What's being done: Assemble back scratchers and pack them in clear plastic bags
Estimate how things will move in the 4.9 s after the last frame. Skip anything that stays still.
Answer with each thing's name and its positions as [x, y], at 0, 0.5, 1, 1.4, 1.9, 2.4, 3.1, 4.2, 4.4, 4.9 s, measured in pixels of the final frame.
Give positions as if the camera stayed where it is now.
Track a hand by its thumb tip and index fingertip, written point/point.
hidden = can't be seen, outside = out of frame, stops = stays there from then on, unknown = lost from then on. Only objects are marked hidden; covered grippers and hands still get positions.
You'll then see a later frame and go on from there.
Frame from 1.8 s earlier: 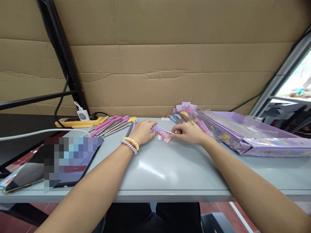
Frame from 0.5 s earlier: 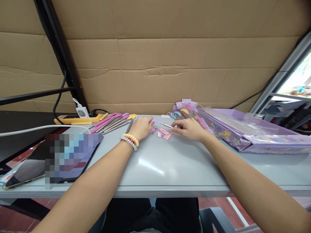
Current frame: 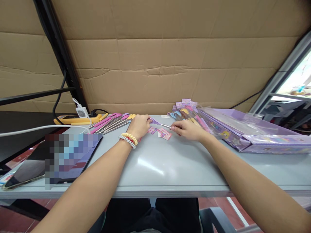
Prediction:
telescopic metal back scratcher with purple claw: [169, 127] [169, 125] [170, 126] [170, 127] [171, 126] [171, 127] [169, 128] [177, 134] stops
left hand: [151, 119]/[151, 123] [147, 121]/[147, 116] [135, 125]/[132, 124] [135, 125]/[133, 125] [135, 124]/[132, 121] [139, 122]/[141, 124] [151, 121]/[153, 121] [136, 127]/[136, 127] [140, 127]/[136, 127] [141, 127]/[136, 128]
right hand: [172, 129]/[174, 134] [172, 129]/[174, 133] [173, 129]/[178, 134] [172, 130]/[176, 134] [174, 128]/[177, 134] [174, 128]/[176, 134] [171, 132]/[175, 137] [174, 132]/[180, 138] stops

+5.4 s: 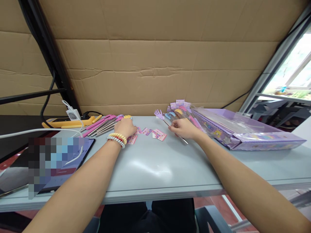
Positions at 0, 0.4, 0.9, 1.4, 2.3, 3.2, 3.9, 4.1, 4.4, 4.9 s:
telescopic metal back scratcher with purple claw: [170, 126] [169, 126] [168, 126] [170, 125] [185, 115] [185, 116] [164, 117] [164, 117] [160, 129] [158, 126]
purple handle sleeve: hidden hidden [124, 130] [133, 128] [151, 124] [153, 123] [141, 121] [141, 120] [138, 122] [136, 120]
left hand: [134, 129]/[131, 128] [129, 121]/[125, 122] [123, 121]/[109, 122] [128, 125]/[123, 123] [146, 127]/[146, 127] [153, 124]/[152, 127] [149, 120]/[141, 128] [147, 121]/[140, 125] [140, 122]/[137, 125] [137, 119]/[133, 119]
right hand: [171, 128]/[175, 132] [170, 128]/[173, 130] [170, 128]/[174, 131] [170, 127]/[174, 130] [174, 115]/[180, 117] [175, 113]/[173, 117] [172, 117]/[165, 118] [192, 106]/[168, 111] [178, 118]/[168, 130] [165, 130]/[165, 132]

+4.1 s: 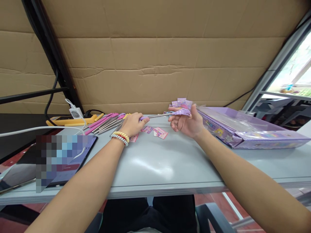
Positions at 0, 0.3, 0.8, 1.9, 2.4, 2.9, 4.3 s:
telescopic metal back scratcher with purple claw: [165, 115] [161, 127] [159, 124] [164, 124] [164, 124] [164, 125] [167, 121]
purple handle sleeve: [142, 118] [139, 121] [137, 118] [151, 122] stops
left hand: [148, 119]/[141, 124] [141, 120]/[139, 123] [138, 117]/[135, 117] [153, 125]/[149, 126] [154, 125]/[151, 129] [156, 127]/[150, 126] [153, 126]/[154, 128]
right hand: [193, 104]/[169, 110] [179, 116]/[169, 128] [166, 129]/[166, 130] [166, 125]/[168, 129] [165, 126]/[167, 129] [166, 126]/[168, 129] [168, 121]/[169, 121]

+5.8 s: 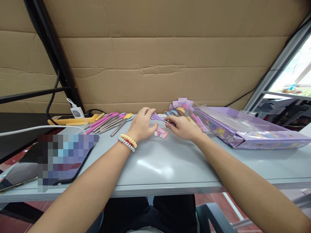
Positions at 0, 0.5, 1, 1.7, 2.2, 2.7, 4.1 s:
telescopic metal back scratcher with purple claw: [168, 122] [164, 125] [164, 126] [158, 121] [156, 122] [185, 94] [176, 113]
purple handle sleeve: hidden hidden hidden hidden hidden [170, 128] [150, 117]
left hand: [156, 123]/[156, 110] [157, 124]/[158, 123] [154, 124]/[156, 123] [143, 115]/[146, 114] [134, 114]/[136, 107] [144, 112]/[141, 111] [156, 119]/[157, 117]
right hand: [168, 124]/[164, 123] [163, 126]/[162, 129] [163, 128]/[161, 130] [162, 124]/[166, 131] [165, 126]/[169, 132] [173, 109]/[177, 115] [190, 99]/[188, 108]

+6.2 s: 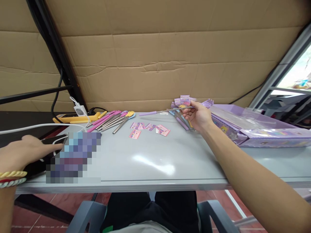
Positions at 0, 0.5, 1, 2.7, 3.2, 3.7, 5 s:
telescopic metal back scratcher with purple claw: [176, 109] [176, 111] [176, 110] [198, 109] [191, 106] [193, 108] [172, 111]
purple handle sleeve: [148, 114] [149, 117] [145, 115] [122, 109] [119, 106] [124, 109] [162, 116]
right hand: [190, 101]/[189, 106] [188, 102]/[188, 106] [195, 98]/[192, 106] [271, 107]/[262, 107] [265, 107]/[258, 106] unknown

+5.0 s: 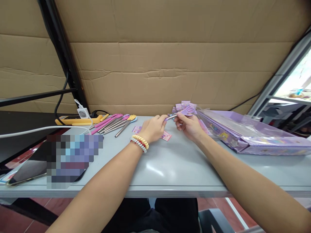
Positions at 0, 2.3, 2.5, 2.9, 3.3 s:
telescopic metal back scratcher with purple claw: [173, 116] [198, 116] [195, 113] [164, 117] [169, 118]
purple handle sleeve: [164, 120] [120, 113] [120, 114] [139, 119] [145, 123]
left hand: [167, 121]/[168, 119] [134, 114]/[134, 114] [132, 116]/[132, 115] [153, 119]/[153, 118] [168, 122]/[167, 118]
right hand: [178, 112]/[177, 117] [272, 118]/[273, 120] unknown

